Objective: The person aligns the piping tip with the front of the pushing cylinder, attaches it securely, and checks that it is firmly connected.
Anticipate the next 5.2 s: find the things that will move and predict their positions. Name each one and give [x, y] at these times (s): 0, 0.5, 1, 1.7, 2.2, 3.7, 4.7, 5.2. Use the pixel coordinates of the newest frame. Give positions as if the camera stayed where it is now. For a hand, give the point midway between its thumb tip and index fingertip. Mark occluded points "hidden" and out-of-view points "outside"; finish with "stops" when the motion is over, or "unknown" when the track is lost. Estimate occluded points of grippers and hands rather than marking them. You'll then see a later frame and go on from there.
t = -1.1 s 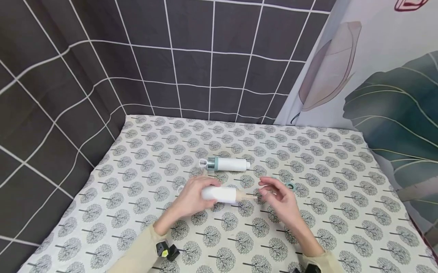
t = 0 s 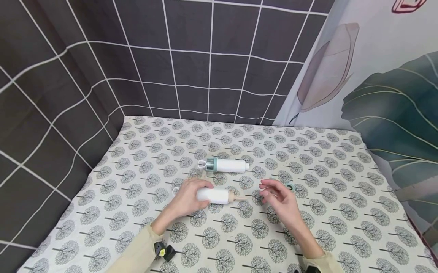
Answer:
left hand: [214, 197] [213, 198] [218, 188] [249, 181] [259, 181] [275, 179] [278, 181] [277, 183]
right hand: [266, 189] [267, 189] [272, 190] [288, 190] [295, 191] [298, 191] [294, 189] [291, 189]

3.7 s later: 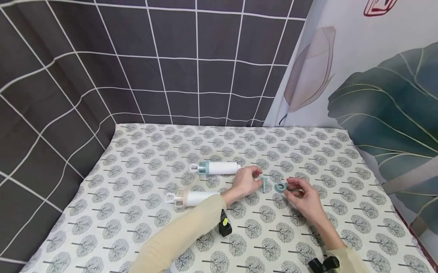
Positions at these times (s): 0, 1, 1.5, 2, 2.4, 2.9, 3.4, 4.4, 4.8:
slender teal piping tip: [264, 185] [263, 186] [264, 186] [264, 186] [264, 186] [263, 187] [262, 186] [256, 181] [255, 181]
left hand: [266, 178] [269, 180] [269, 182] [268, 183] [267, 183] [265, 183] [263, 182] [254, 179] [253, 179]
right hand: [289, 189] [285, 187] [283, 188] [283, 188] [284, 188] [285, 190] [285, 189] [279, 188] [278, 188]

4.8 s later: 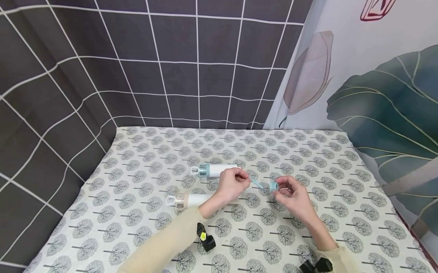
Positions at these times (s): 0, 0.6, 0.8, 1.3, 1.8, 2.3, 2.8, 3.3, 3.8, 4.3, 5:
slender teal piping tip: [255, 183] [251, 182] [250, 182] [249, 183] [249, 184] [254, 187] [258, 189] [258, 188] [258, 190] [262, 189] [262, 190]
teal coupler ring: [273, 186] [267, 186] [265, 186] [259, 186] [255, 186] stops
right hand: [278, 190] [272, 190] [269, 191] [263, 191] [259, 190] stops

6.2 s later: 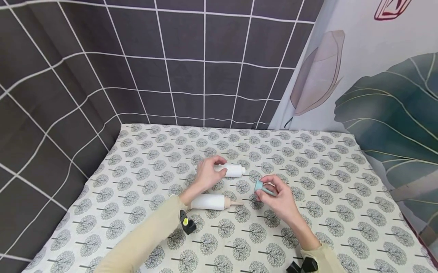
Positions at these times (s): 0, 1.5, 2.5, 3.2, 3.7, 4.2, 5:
white piping cylinder with teal collar: [224, 170] [222, 171] [220, 174] [220, 179] [219, 183] [218, 186] [219, 187]
slender teal piping tip: [268, 191] [267, 192] [267, 192] [265, 191] [260, 190] stops
teal coupler ring: [259, 185] [258, 187] [259, 187] [256, 185] [252, 187] [250, 189] [249, 189]
left hand: [229, 167] [226, 170] [225, 175] [225, 182] [223, 185] stops
right hand: [262, 189] [262, 190] [263, 190] [260, 189] [256, 191] [254, 192] [253, 193]

